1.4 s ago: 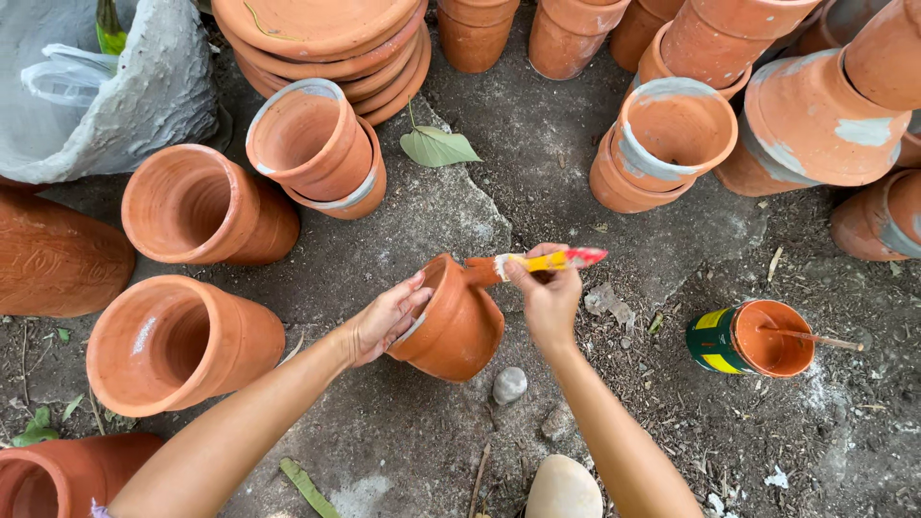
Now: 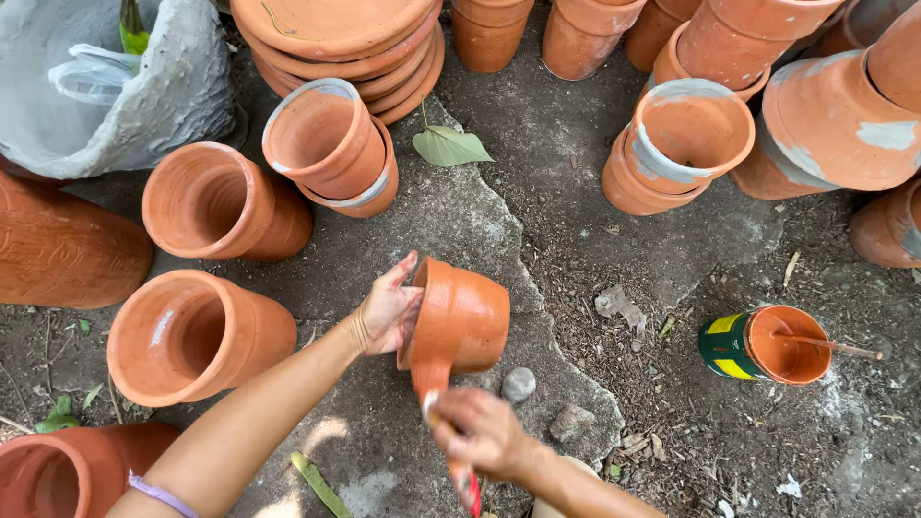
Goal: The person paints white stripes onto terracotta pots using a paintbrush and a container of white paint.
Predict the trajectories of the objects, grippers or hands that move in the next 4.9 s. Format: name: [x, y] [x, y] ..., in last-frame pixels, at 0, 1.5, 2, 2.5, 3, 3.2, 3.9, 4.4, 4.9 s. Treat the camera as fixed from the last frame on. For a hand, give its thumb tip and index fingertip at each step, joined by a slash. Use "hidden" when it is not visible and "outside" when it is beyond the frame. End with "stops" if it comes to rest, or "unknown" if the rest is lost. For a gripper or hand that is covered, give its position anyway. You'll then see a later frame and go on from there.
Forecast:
small terracotta pot: [455, 317] [455, 327] [441, 339] [435, 339] [442, 336] [443, 349] [438, 348] [439, 338] [437, 346]
paintbrush with yellow and red handle: [448, 436] [554, 289] [560, 279] [523, 336] [452, 427] [512, 262] [496, 322] [526, 313] [545, 321]
left hand: [410, 254]/[460, 300] [423, 286]/[463, 306] [421, 293]/[453, 310] [412, 287]/[451, 308] [405, 285]/[462, 326] [404, 293]/[459, 332] [386, 277]/[456, 319] [394, 273]/[456, 312] [391, 275]/[449, 313]
right hand: [440, 416]/[439, 409] [531, 294]/[546, 286] [535, 288]/[543, 277] [506, 348]/[507, 343] [446, 416]/[437, 422] [486, 273]/[499, 260] [468, 327]/[480, 310] [507, 320]/[513, 311] [522, 323]/[533, 314]

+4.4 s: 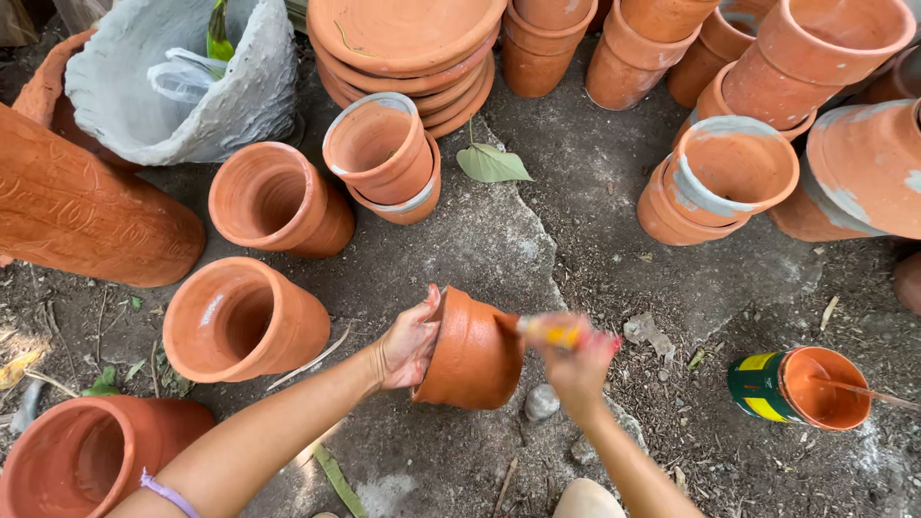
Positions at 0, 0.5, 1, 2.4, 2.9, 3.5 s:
small terracotta pot: [466, 350] [464, 357] [457, 348] [458, 324] [473, 331] [460, 379]
paintbrush with yellow and red handle: [554, 332] [572, 342] [571, 310] [462, 427] [600, 432] [853, 397]
left hand: [430, 282]/[484, 326] [426, 284]/[477, 326] [427, 297]/[464, 317] [414, 258]/[475, 300] [470, 348]/[489, 319] [460, 457]/[502, 389]
right hand: [535, 338]/[541, 329] [549, 342]/[560, 334] [544, 314]/[560, 307] [460, 419]/[446, 409] [590, 426]/[587, 408] [824, 391]/[850, 394]

